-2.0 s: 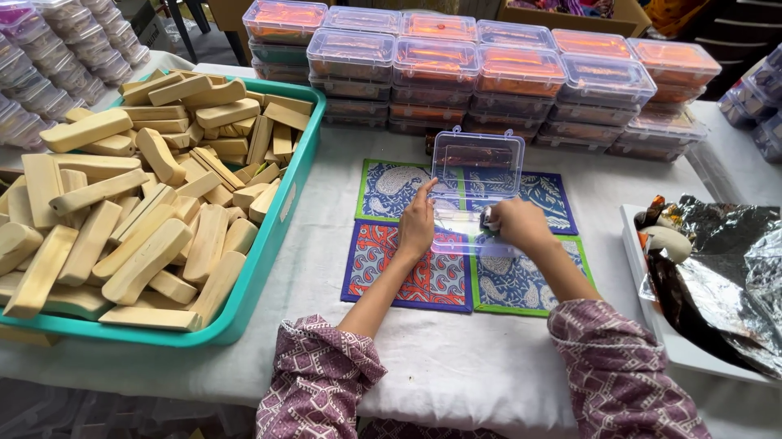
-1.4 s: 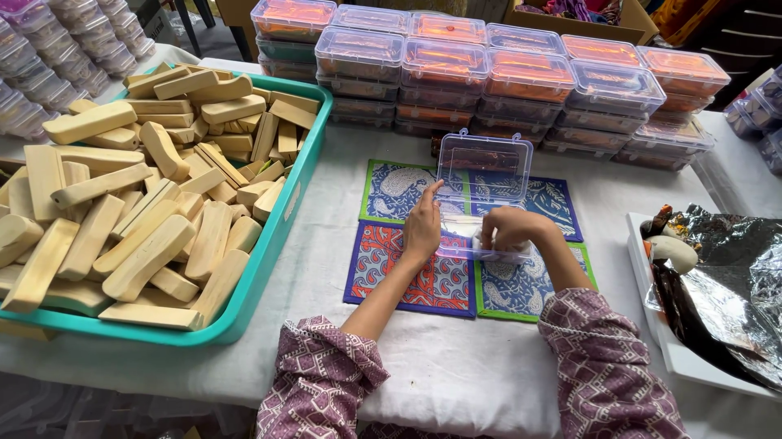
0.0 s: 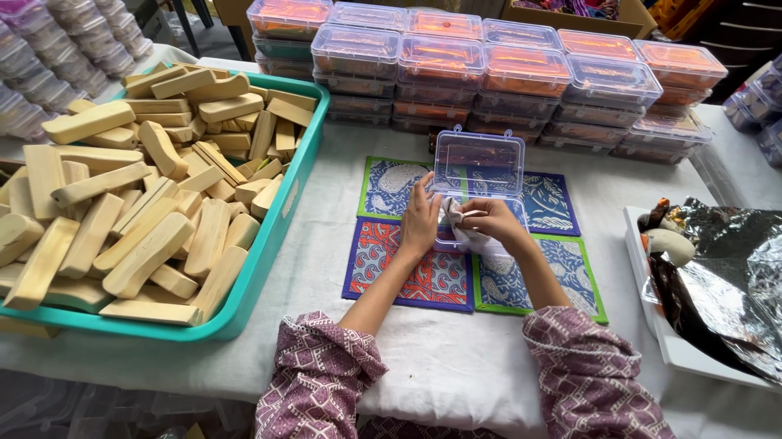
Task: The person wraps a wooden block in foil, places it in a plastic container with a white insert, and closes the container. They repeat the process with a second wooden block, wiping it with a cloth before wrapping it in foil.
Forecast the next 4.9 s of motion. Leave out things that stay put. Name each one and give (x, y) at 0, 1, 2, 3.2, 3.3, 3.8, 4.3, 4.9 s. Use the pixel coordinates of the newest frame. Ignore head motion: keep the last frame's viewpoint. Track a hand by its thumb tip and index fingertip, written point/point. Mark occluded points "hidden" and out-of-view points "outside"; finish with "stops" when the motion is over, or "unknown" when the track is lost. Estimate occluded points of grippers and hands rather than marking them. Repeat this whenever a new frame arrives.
clear plastic hinged container: (478, 198) (482, 193) (501, 173) (498, 194) stops
white wiping cloth: (464, 227) (311, 187) (333, 184) stops
copper foil-wrapped block: (458, 146) (458, 146) (484, 142) (511, 147) (507, 148) (488, 154) (504, 194) (507, 211)
left hand: (437, 194)/(428, 173) (366, 177)/(360, 165) (462, 157)/(466, 128) (491, 172)/(457, 162) (494, 173)/(462, 163) (505, 182)/(470, 151) (490, 195)/(503, 180) (497, 225)/(494, 200)
right hand: (463, 225)/(458, 217) (514, 198)/(515, 172) (524, 192)/(524, 166) (511, 159)/(508, 154) (513, 159)/(510, 156) (509, 160)/(508, 159) (514, 183)/(512, 181) (526, 173)/(508, 195)

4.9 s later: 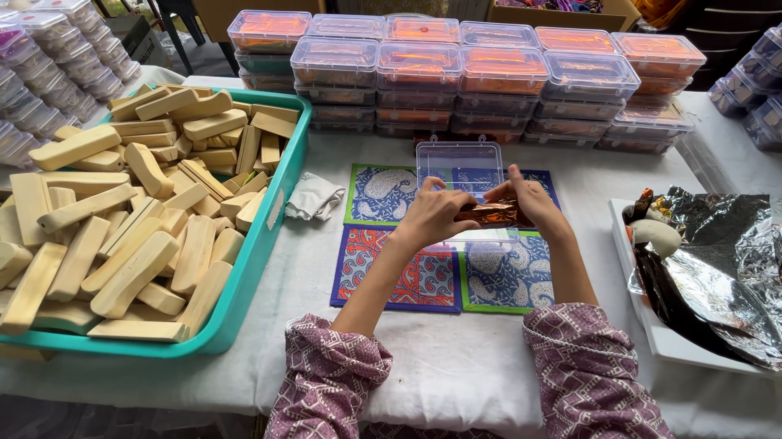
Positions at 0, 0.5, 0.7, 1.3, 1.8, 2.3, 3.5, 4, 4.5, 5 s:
clear plastic hinged container: (462, 199) (462, 199) (462, 199) (462, 199) (462, 199) (462, 199) (460, 197) (462, 196) (466, 187) (472, 182)
copper foil-wrapped block: (486, 215) (474, 228) (471, 230) (473, 233) (471, 233) (458, 233) (457, 234) (458, 231) (457, 227) (458, 223)
left hand: (476, 229)/(473, 204) (468, 238)/(461, 219) (466, 241)/(459, 226) (464, 258)/(455, 224) (462, 256)/(451, 230) (444, 237)/(443, 219) (435, 229)/(443, 203) (436, 202)/(427, 168) (415, 168)/(424, 173) (435, 159)/(432, 138)
right hand: (504, 175)/(489, 197) (481, 236)/(481, 220) (480, 238)/(482, 224) (485, 235)/(483, 223) (504, 238)/(490, 217) (473, 253)/(465, 225) (476, 253)/(465, 225) (476, 251)/(467, 223) stops

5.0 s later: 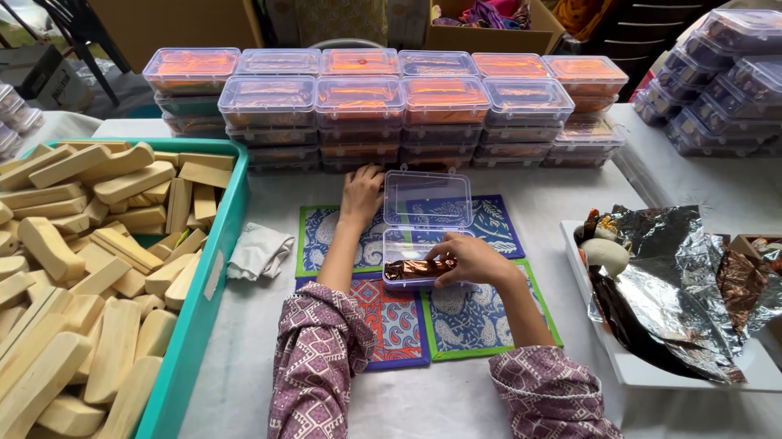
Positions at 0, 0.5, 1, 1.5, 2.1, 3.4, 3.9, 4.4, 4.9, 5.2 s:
clear plastic hinged container: (429, 230) (419, 232) (419, 233) (420, 236) (412, 234) stops
copper foil-wrapped block: (397, 173) (399, 172) (405, 180) (344, 160) (423, 185) (434, 262) (433, 263) (429, 262) (423, 256) (423, 250)
left hand: (390, 192)/(385, 171) (389, 189)/(385, 164) (390, 195)/(379, 171) (341, 189)/(319, 176) (413, 226)/(398, 204) (422, 267)/(413, 237) (422, 262)/(415, 237) (428, 272)/(420, 244) (418, 263)/(410, 238) (418, 259)/(410, 234)
right hand: (436, 289)/(426, 260) (435, 292)/(422, 262) (434, 291)/(423, 264) (436, 294)/(422, 263) (427, 196)/(423, 183) (436, 234)/(427, 235) (437, 236)/(431, 238) (439, 220)/(437, 243) (440, 254)/(431, 233) (438, 252)/(431, 231)

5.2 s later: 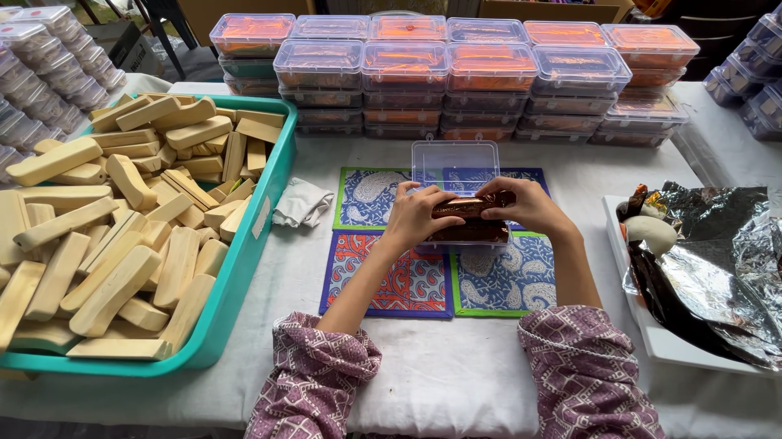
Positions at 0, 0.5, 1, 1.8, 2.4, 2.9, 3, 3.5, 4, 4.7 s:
copper foil-wrapped block: (470, 206) (467, 203) (467, 210) (466, 222) (466, 219) stops
left hand: (462, 223)/(455, 200) (459, 220)/(455, 192) (457, 221)/(443, 192) (453, 223)/(441, 210) (452, 221)/(439, 208) (452, 220)/(441, 196) (452, 220)/(437, 202) (454, 221)/(438, 207) (436, 211)/(435, 209) (419, 205)/(417, 201)
right hand: (483, 217)/(477, 197) (479, 212)/(476, 194) (480, 218)/(475, 201) (482, 217)/(476, 208) (495, 210)/(478, 202) (497, 217)/(494, 199) (507, 209)/(502, 195) (497, 219)/(492, 205) (479, 220)/(476, 209) (476, 226)/(475, 213)

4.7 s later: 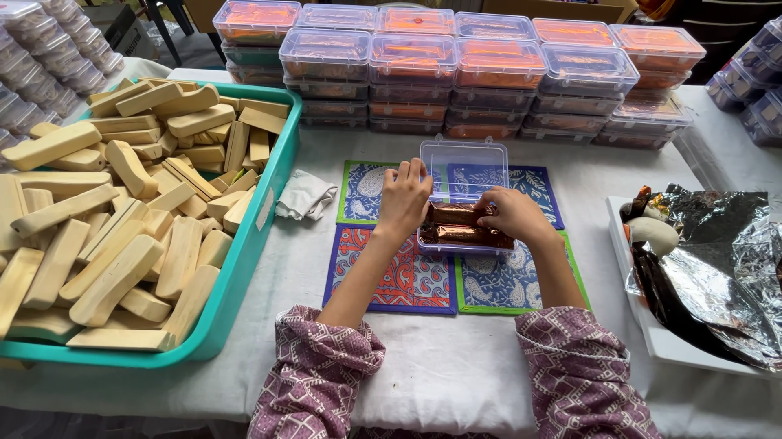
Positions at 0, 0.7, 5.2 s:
white wiping cloth: (305, 196) (305, 196) (442, 190)
left hand: (423, 200)/(421, 196) (421, 175)/(410, 166) outside/(560, 398)
right hand: (479, 223)/(479, 210) (511, 183)/(524, 168) (429, 214)/(431, 183)

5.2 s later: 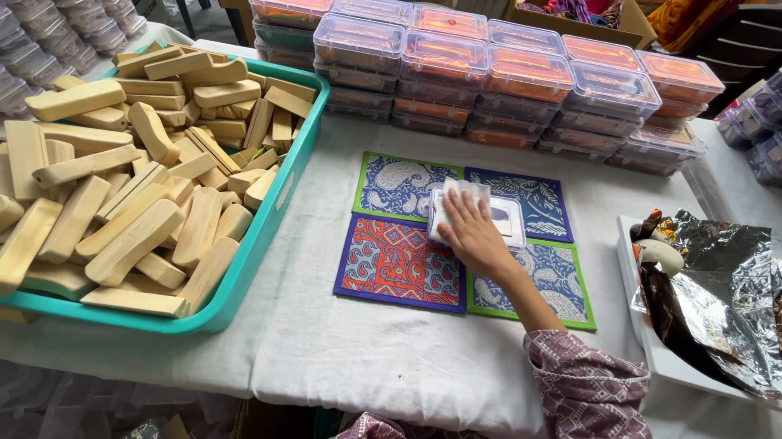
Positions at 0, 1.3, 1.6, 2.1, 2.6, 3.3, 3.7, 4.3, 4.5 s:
white wiping cloth: (459, 205) (466, 207) (505, 232) (467, 211) (523, 214) (471, 212) (492, 224) (360, 199) (360, 199)
left hand: outside/(571, 423) (446, 258)/(428, 204) (450, 262)/(432, 194) (444, 260)/(434, 203) (454, 265)/(440, 192) (450, 261)/(439, 191) (452, 264)/(436, 191) (455, 264)/(440, 198) (455, 264)/(442, 191)
right hand: (442, 226)/(447, 196) (437, 230)/(443, 199) (481, 249)/(484, 218) (433, 237)/(439, 202) (495, 236)/(508, 208) (444, 240)/(434, 210) (463, 224)/(452, 213) (443, 183)/(457, 155) (501, 208)/(515, 185)

